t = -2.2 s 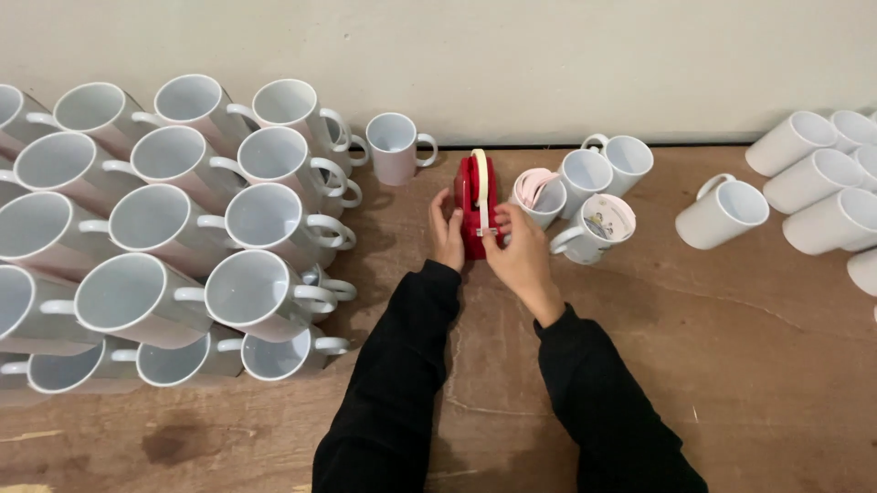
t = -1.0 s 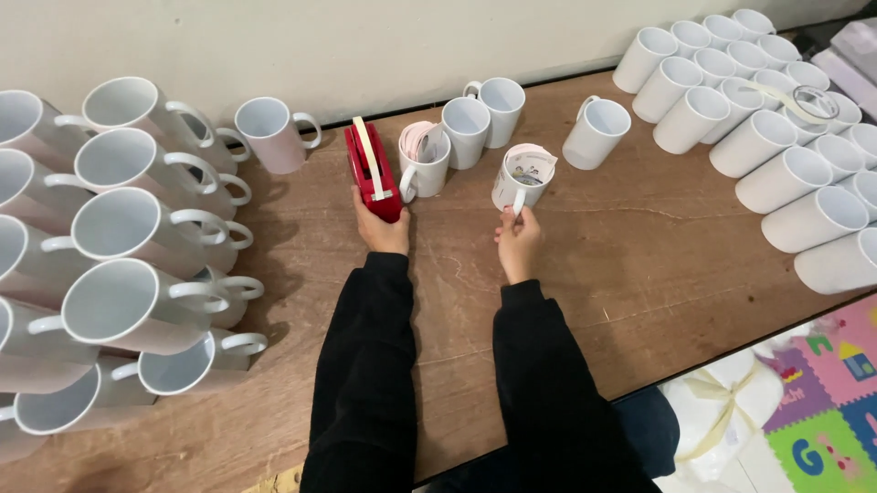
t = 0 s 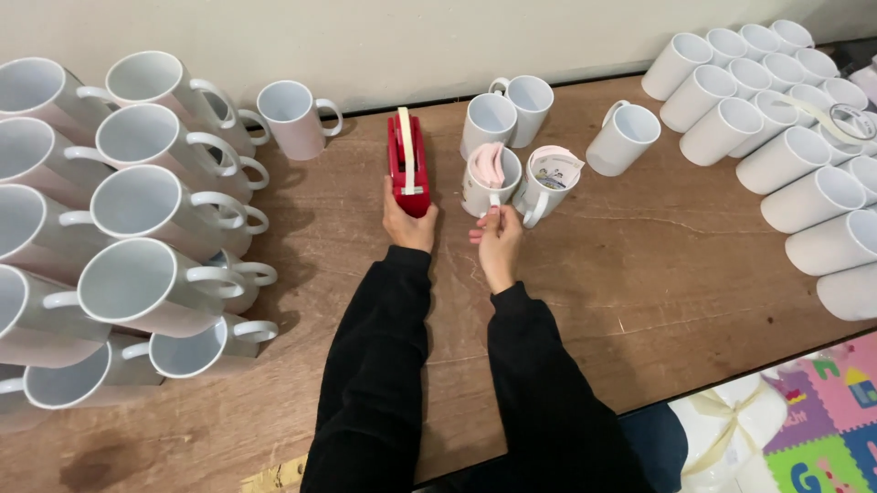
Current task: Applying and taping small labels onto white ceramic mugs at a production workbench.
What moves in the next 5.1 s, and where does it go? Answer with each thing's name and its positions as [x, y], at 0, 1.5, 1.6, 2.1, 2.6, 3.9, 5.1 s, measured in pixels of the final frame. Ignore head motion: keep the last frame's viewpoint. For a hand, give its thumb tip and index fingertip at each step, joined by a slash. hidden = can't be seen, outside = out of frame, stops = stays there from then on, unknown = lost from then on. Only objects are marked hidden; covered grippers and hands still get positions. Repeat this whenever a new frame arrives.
red tape dispenser: [407, 164] [437, 171] stops
plain white mug: [488, 125] [520, 123] [517, 174] [471, 302] [464, 303] [466, 297] [464, 296]
pale pink paper label: hidden hidden hidden hidden hidden [518, 175] [465, 302]
left hand: [431, 208]/[387, 177] [459, 202]/[457, 176] [469, 214]/[451, 163] [451, 309]/[450, 308] [464, 304]/[454, 303] [464, 296]/[458, 300] [454, 306]/[453, 301]
right hand: [496, 210]/[486, 213] [555, 131]/[544, 120] [565, 167]/[545, 149] [487, 342]/[477, 281] [467, 313]/[475, 276] [527, 181]/[522, 177] [473, 311]/[474, 280]

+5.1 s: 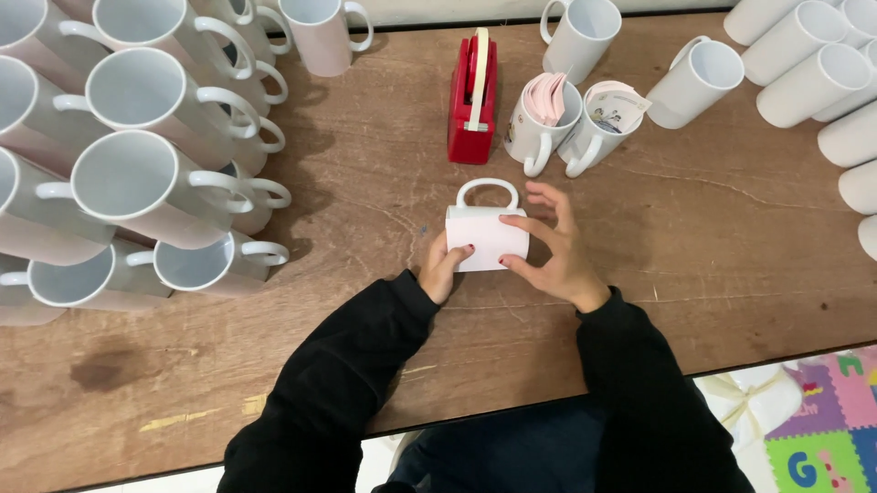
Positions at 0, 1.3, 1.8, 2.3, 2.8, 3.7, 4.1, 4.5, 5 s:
small piece of cream tape: hidden hidden hidden hidden hidden hidden [474, 141] [492, 142] [540, 249]
left hand: [475, 246]/[474, 241] [496, 264]/[487, 214] [494, 267]/[486, 215] stops
right hand: [497, 253]/[502, 218] [512, 253]/[516, 210] [530, 237]/[525, 200] [531, 228]/[526, 201] [487, 129]/[484, 125] [473, 137]/[475, 139] [481, 141]/[479, 145] [497, 141]/[497, 141] [539, 252]/[544, 247]

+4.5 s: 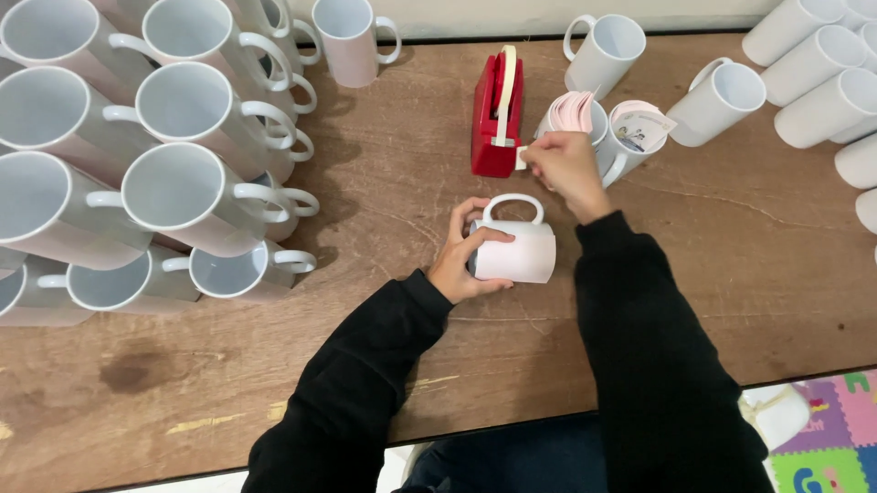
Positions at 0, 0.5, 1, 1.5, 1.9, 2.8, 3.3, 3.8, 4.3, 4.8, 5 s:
plain white mug: [513, 252] [519, 249] [517, 248] [515, 249] [516, 249] [520, 242] [520, 235] [515, 234] [510, 234] stops
pale pink paper label: [515, 256] [520, 254] [518, 253] [515, 257] [514, 257] [521, 241] [522, 232] [516, 231] [512, 232] stops
small piece of cream tape: [521, 157] [568, 265] [568, 261] [527, 231] [525, 229] hidden hidden hidden hidden hidden hidden
left hand: [515, 283]/[510, 236] [520, 282]/[514, 236] [520, 281]/[515, 236] [519, 282]/[512, 237] [518, 282]/[513, 237] [523, 271]/[494, 204] [512, 246]/[504, 252] [506, 247]/[493, 257] stops
right hand: [527, 157]/[526, 157] [567, 268]/[572, 263] [568, 274]/[577, 258] [526, 236]/[531, 233] [526, 235]/[532, 228] [528, 259]/[526, 230] [529, 246]/[525, 216] [525, 155]/[527, 143] [500, 139]/[499, 139] [503, 155]/[502, 157] [505, 156]/[503, 160]

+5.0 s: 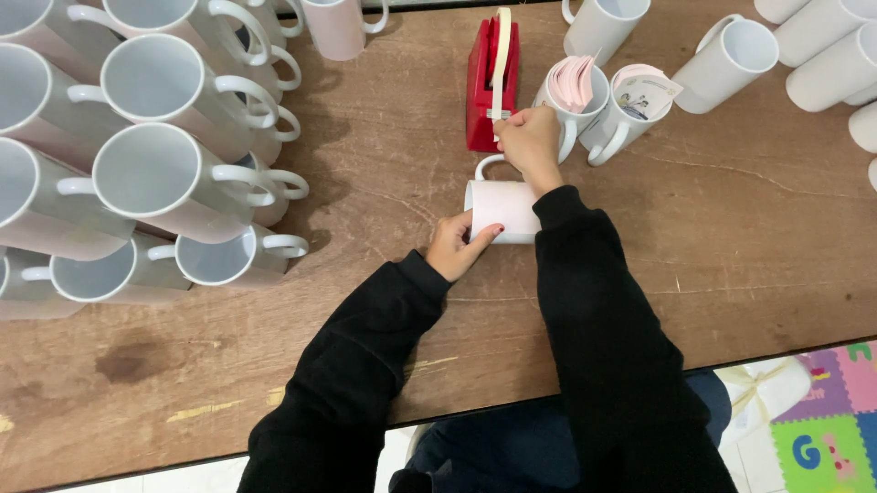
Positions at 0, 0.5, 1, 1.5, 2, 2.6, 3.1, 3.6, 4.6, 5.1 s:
plain white mug: [503, 212] [508, 215] [513, 215] [512, 211] [511, 212] [511, 212] [511, 211] [510, 205] [515, 225] [507, 219]
pale pink paper label: [504, 208] [511, 211] [514, 211] [513, 208] [512, 208] [513, 208] [512, 209] [511, 204] [517, 231] [511, 235]
small piece of cream tape: [497, 130] [507, 141] [565, 230] [577, 227] [518, 237] [522, 238] hidden hidden hidden hidden
left hand: [499, 227]/[485, 238] [498, 228]/[486, 238] [501, 228]/[489, 238] [503, 227]/[491, 238] [500, 229]/[487, 240] [501, 228]/[486, 242] [504, 226]/[492, 239] [491, 230]/[500, 220] [492, 278]/[501, 259] [493, 259]/[498, 243]
right hand: [503, 129]/[500, 134] [514, 142]/[512, 143] [564, 244]/[569, 227] [570, 243]/[583, 226] [523, 232]/[521, 242] [518, 219]/[522, 208] [510, 239]/[515, 208] [512, 234]/[515, 199] [532, 269]/[552, 174] [498, 184]/[497, 172]

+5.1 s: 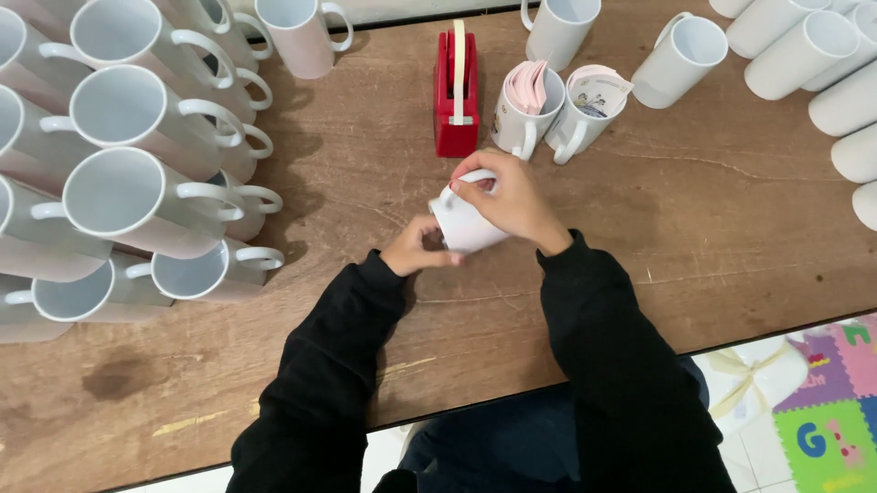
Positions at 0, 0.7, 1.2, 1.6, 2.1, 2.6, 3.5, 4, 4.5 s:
pale pink paper label: hidden hidden [625, 81] [558, 131] [473, 194] [478, 203] stops
left hand: [462, 258]/[467, 242] [458, 224]/[465, 209] [460, 227]/[466, 215] [453, 226]/[464, 215] [452, 222]/[464, 223] [483, 215]/[471, 187] stops
right hand: [456, 185]/[455, 173] [586, 141]/[595, 139] [628, 83]/[628, 80] [566, 145]/[562, 148] [485, 215]/[485, 180] [490, 232]/[498, 176] [503, 240]/[501, 174] [505, 218]/[500, 177] [507, 222]/[504, 177]

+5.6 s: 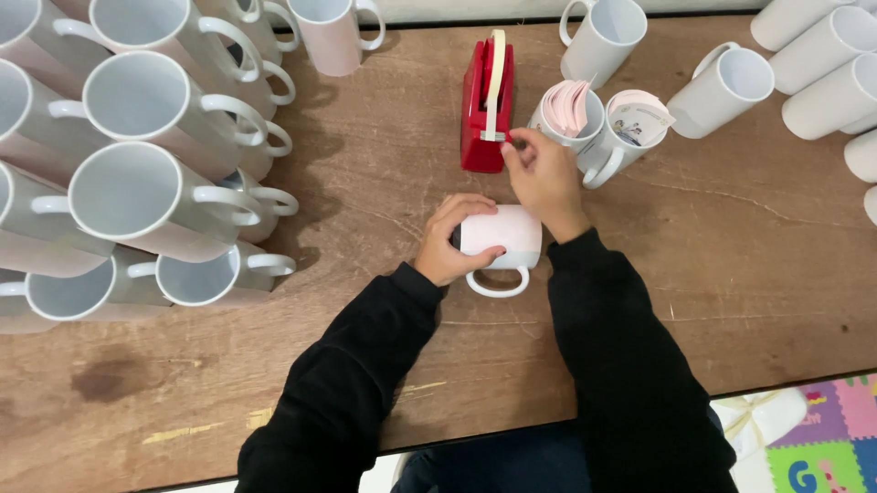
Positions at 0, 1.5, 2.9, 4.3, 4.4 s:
pale pink paper label: [500, 229] [501, 240] [498, 251] [492, 223] [491, 223]
small piece of cream tape: hidden [586, 212] [506, 215] hidden hidden
left hand: [506, 246]/[495, 210] [505, 263]/[497, 225] [504, 272]/[496, 236] [500, 240]/[489, 204] [499, 240]/[488, 204]
right hand: [504, 148]/[508, 138] [576, 240]/[586, 209] [506, 221]/[506, 212] [485, 130]/[486, 128] [486, 128]/[487, 126]

